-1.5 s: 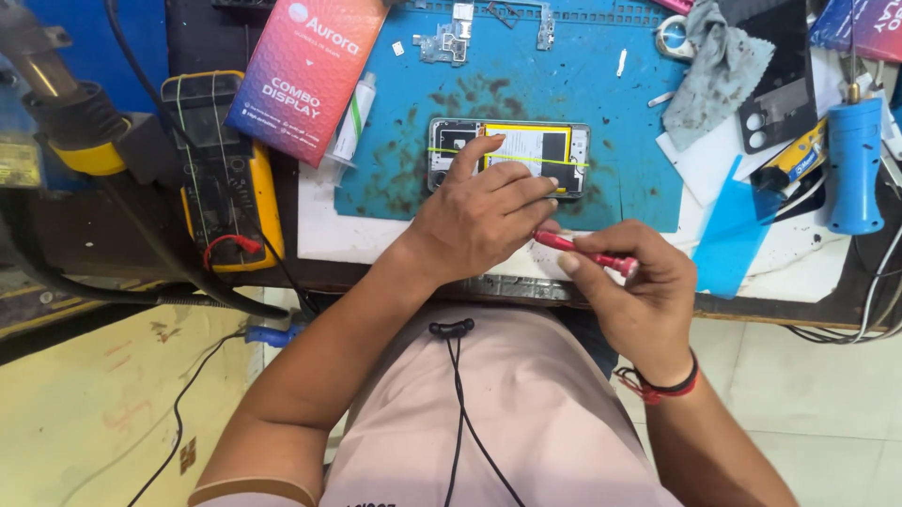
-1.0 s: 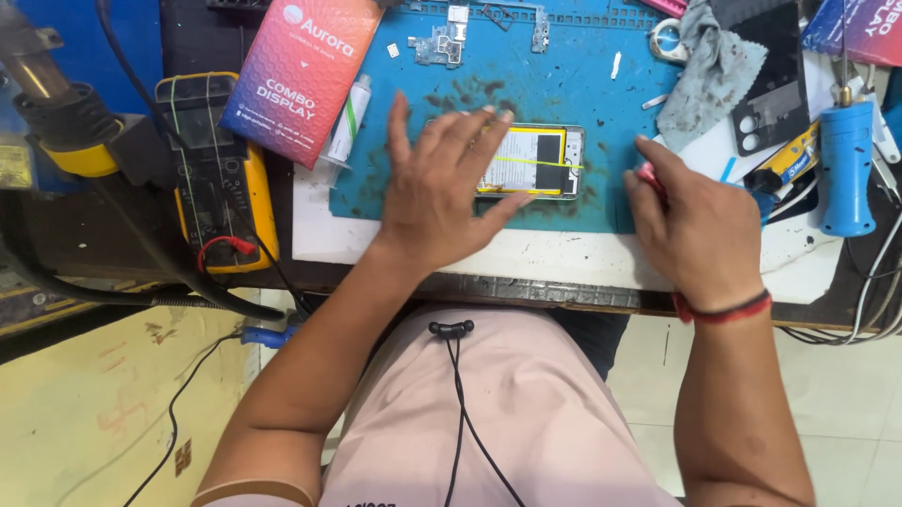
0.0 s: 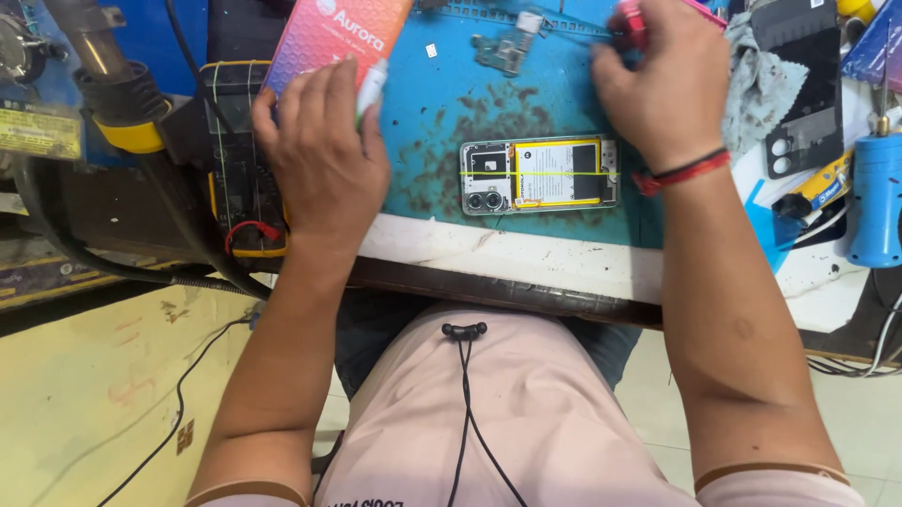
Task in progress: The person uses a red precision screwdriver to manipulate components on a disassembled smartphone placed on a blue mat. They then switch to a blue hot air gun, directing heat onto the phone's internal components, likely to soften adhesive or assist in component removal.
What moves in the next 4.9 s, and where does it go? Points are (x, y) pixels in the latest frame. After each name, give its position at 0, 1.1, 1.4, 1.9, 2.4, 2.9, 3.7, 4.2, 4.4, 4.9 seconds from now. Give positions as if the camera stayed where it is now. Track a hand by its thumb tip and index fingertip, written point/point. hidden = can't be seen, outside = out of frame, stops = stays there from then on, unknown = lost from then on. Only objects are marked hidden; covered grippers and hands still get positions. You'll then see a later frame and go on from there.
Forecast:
disassembled smartphone: (538, 175) (535, 173) (535, 175) (535, 175) (529, 171) (532, 170) (500, 145) stops
red precision screwdriver: (631, 20) (613, 48) (577, 139) (566, 73) stops
blue handheld tool with thin metal tip: (878, 197) (878, 197) (878, 197) (878, 197) (855, 179) (894, 220) (653, 297) (644, 285) stops
clear plastic syringe: (371, 90) (429, 110) (436, 111) (411, 104) (374, 117) stops
metal phone shield bracket: (507, 48) (584, 32) stops
left hand: (374, 104)/(348, 55) (506, 184)/(495, 135) (505, 183)/(498, 175) (505, 212)/(457, 123) (511, 221)/(491, 129) (532, 226)/(531, 121) (541, 240)/(529, 186) stops
right hand: (613, 51)/(628, 27) (610, 44)/outside (599, 119)/(639, 70) (796, 119)/(858, 81) (841, 191)/(897, 162) (876, 233)/(882, 227) (624, 308)/(660, 275) (632, 297)/(650, 266) (634, 295)/(650, 265) (646, 295)/(652, 258)

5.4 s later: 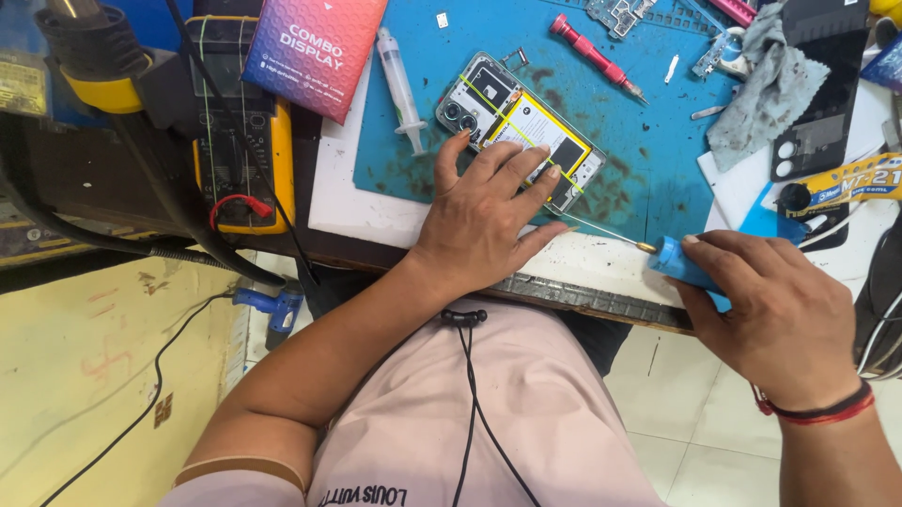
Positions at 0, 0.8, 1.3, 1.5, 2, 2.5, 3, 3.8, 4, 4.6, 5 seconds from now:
blue handheld tool with thin metal tip: (688, 266) (684, 263) (654, 276) (648, 274) (645, 280) (641, 282) (639, 282) (622, 266) (616, 261) (612, 295) (625, 331)
left hand: (562, 229)/(550, 174) (562, 231)/(552, 176) (563, 227)/(550, 171) (562, 228)/(550, 173) (559, 231)/(553, 175) (559, 230)/(554, 175) (559, 229)/(553, 174) (559, 230)/(554, 172) (557, 230)/(553, 172) (513, 254)/(511, 219) (494, 278)/(503, 273)
right hand: (683, 275)/(690, 241) (683, 274)/(689, 238) (641, 288)/(660, 253) (635, 285)/(654, 250) (627, 288)/(652, 256) (625, 290)/(651, 259) (621, 289)/(647, 256) (605, 275)/(626, 241) (601, 271)/(621, 235) (589, 308)/(617, 270) (605, 355)/(623, 308)

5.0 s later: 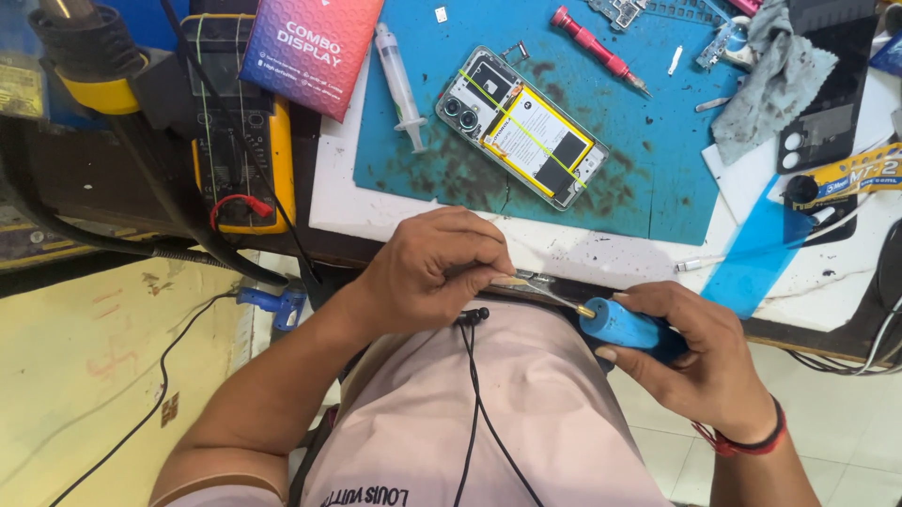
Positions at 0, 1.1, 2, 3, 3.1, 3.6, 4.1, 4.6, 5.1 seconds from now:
disassembled smartphone: (521, 128) (539, 145) (530, 139) stops
blue handheld tool with thin metal tip: (626, 327) (653, 245) (648, 229) (655, 245) (655, 248) (654, 252) (652, 242) stops
left hand: (493, 275)/(502, 269) (562, 192)/(546, 111) (563, 189)/(580, 121) stops
right hand: (606, 351)/(623, 304) (627, 247)/(669, 218) (623, 234)/(663, 201) (637, 252)/(671, 225) (635, 254)/(673, 228) (635, 257)/(674, 229) (629, 244)/(667, 222) stops

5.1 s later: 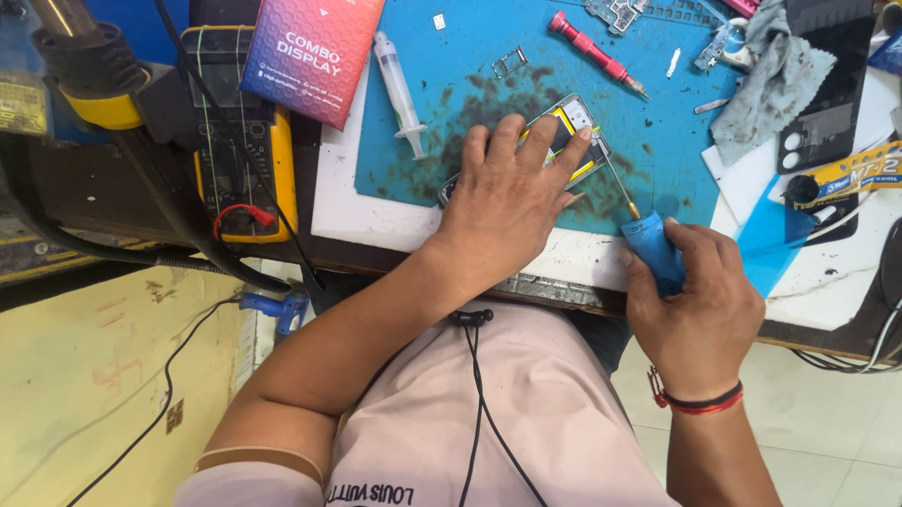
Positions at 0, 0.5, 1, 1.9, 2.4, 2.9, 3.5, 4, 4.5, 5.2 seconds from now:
disassembled smartphone: (526, 146) (525, 147) (524, 149) (544, 158) (544, 157) (538, 176) (538, 176) (543, 184) (529, 191) (528, 189)
blue handheld tool with thin metal tip: (654, 252) (660, 264) (665, 277) (669, 275) (675, 272) (668, 317) (704, 305) (600, 252) (619, 226) (610, 217)
left hand: (565, 199)/(583, 130) (566, 199)/(585, 131) (565, 199)/(583, 131) (581, 207)/(582, 135) (583, 208)/(584, 135) (556, 267)/(565, 260) (476, 201)/(472, 178) (526, 266)/(501, 181) (538, 229)/(527, 168) (542, 216)/(527, 155)
right hand: (631, 254)/(668, 231) (638, 266)/(676, 244) (646, 275)/(681, 259) (650, 275)/(689, 258) (653, 271)/(692, 256) (639, 336)/(669, 293) (675, 313)/(710, 281) (599, 239)/(601, 208) (589, 231)/(628, 199) (587, 227)/(617, 192)

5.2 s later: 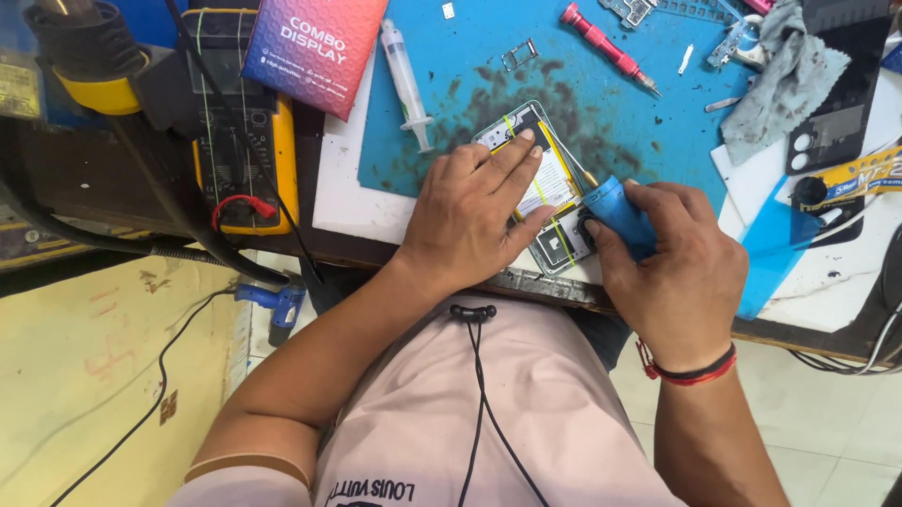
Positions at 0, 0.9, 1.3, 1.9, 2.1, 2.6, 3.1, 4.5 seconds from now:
blue handheld tool with thin metal tip: (620, 217) (622, 217) (623, 225) (619, 233) (618, 233) (653, 282) (668, 335) (659, 342)
left hand: (550, 215)/(536, 152) (549, 212)/(537, 149) (549, 212)/(537, 150) (548, 212)/(536, 150) (548, 210)/(537, 148) (547, 211)/(538, 149) (548, 207)/(535, 148) (523, 276)/(554, 164)
right hand: (596, 227)/(628, 192) (601, 228)/(631, 191) (604, 236)/(635, 199) (600, 240)/(629, 207) (600, 239)/(630, 208) (632, 286)/(666, 256) (642, 333)/(682, 311) (634, 342)/(673, 318)

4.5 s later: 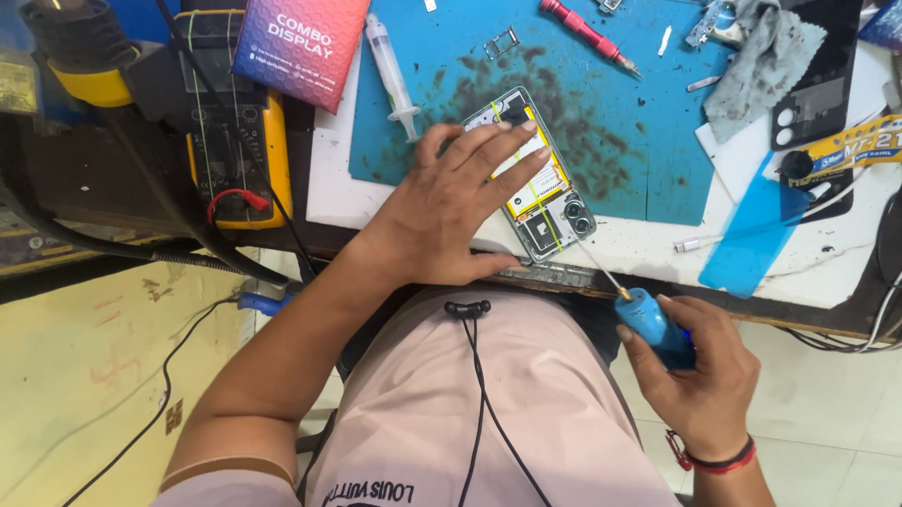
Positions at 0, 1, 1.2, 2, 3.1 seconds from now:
disassembled smartphone: (530, 175) (528, 171) (531, 172) (545, 167) (361, 134)
blue handheld tool with thin metal tip: (653, 327) (605, 333) (602, 329) (684, 304) (697, 129)
left hand: (514, 264)/(539, 149) (538, 262)/(545, 118) (537, 263)/(545, 119) (539, 234)/(539, 114) (224, 124)/(430, 126)
right hand: (628, 328)/(666, 302) (588, 342)/(617, 310) (587, 340)/(614, 309) (671, 292)/(705, 266) (631, 153)/(679, 124)

